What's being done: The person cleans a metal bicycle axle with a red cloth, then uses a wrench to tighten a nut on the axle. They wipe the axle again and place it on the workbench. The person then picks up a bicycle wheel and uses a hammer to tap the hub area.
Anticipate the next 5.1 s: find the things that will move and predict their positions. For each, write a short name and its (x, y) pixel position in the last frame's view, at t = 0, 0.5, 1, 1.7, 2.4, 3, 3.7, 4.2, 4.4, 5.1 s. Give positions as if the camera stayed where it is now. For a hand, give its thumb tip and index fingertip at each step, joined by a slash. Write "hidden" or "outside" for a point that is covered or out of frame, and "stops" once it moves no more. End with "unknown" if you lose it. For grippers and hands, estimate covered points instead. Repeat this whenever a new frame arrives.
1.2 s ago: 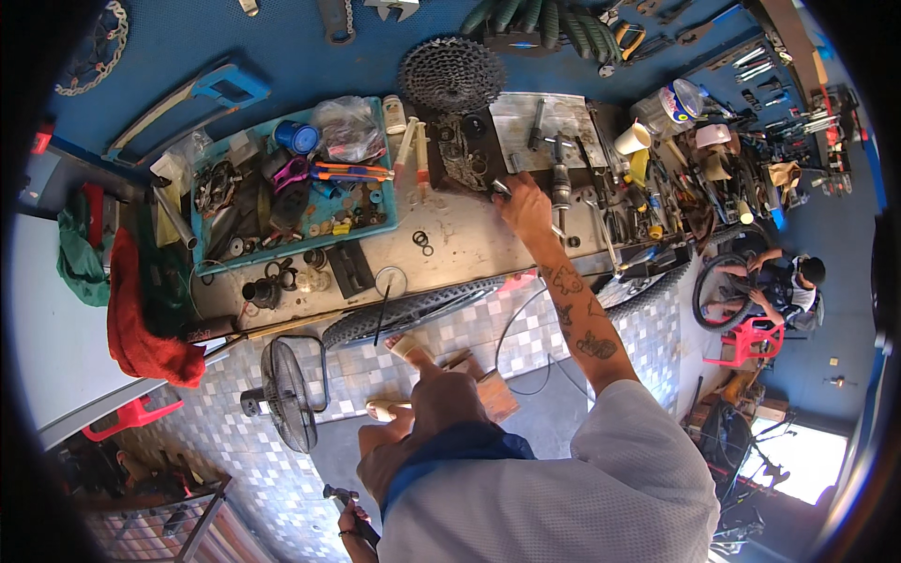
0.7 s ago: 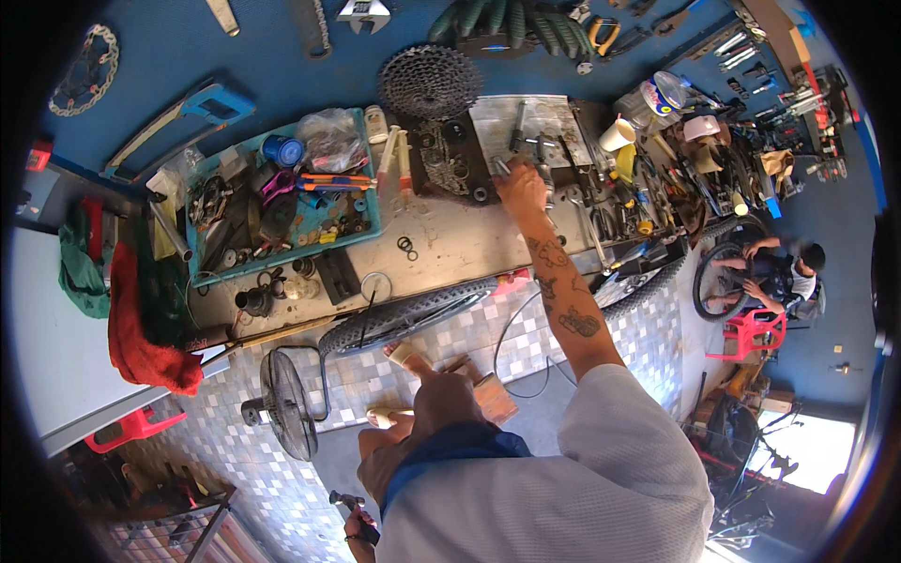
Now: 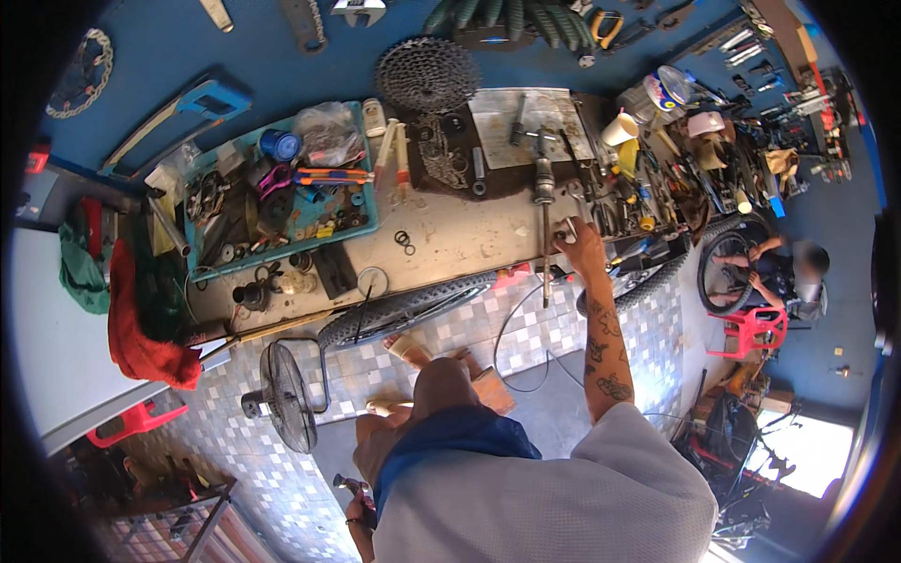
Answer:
black-handled claw hammer: (360, 500) (356, 499) (370, 505) (368, 494) (522, 441) (804, 163) (779, 133) (774, 121) stops
thin steel rod: (572, 231) (478, 238) (425, 242) (485, 273) (567, 445) hidden hidden (667, 172) (630, 167) hidden
left hand: (359, 486)/(365, 497) (351, 481)/(356, 489) (370, 486)/(377, 495) (369, 487)/(377, 490) (430, 536)/(421, 517) (487, 356)/(486, 345) (542, 278)/(530, 266) (540, 268)/(535, 261) (535, 258)/(531, 250) (495, 141)/(480, 131)
right hand: (561, 240)/(568, 223) (462, 242)/(465, 227) (417, 252)/(420, 230) (470, 247)/(468, 245) (539, 453)/(564, 395) (829, 152)/(827, 157) (805, 110)/(806, 120) (671, 165)/(668, 162) (630, 171)/(633, 166) (621, 245)/(625, 232)

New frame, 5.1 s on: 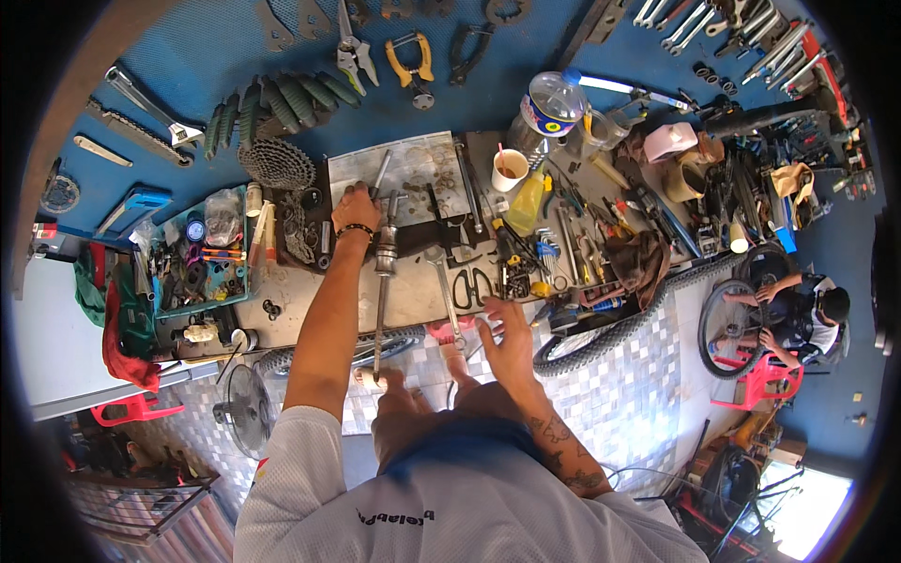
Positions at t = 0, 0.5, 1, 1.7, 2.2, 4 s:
large adjustable wrench: (155, 110) (155, 110) (160, 111) (237, 355) (335, 418) (336, 392)
dark cylindrical puller collet: (377, 179) (410, 291) (454, 340) (429, 283) (357, 316) (342, 367)
left hand: (376, 202)/(363, 193) (414, 294)/(415, 290) (175, 110)/(160, 120) (248, 343)/(249, 340) (340, 394)/(364, 412) (356, 390)/(363, 388)
right hand: (483, 320)/(488, 305) (448, 303)/(443, 271) (455, 353)/(454, 346) (437, 307)/(438, 278) (382, 331)/(368, 301) (463, 320)/(470, 300)

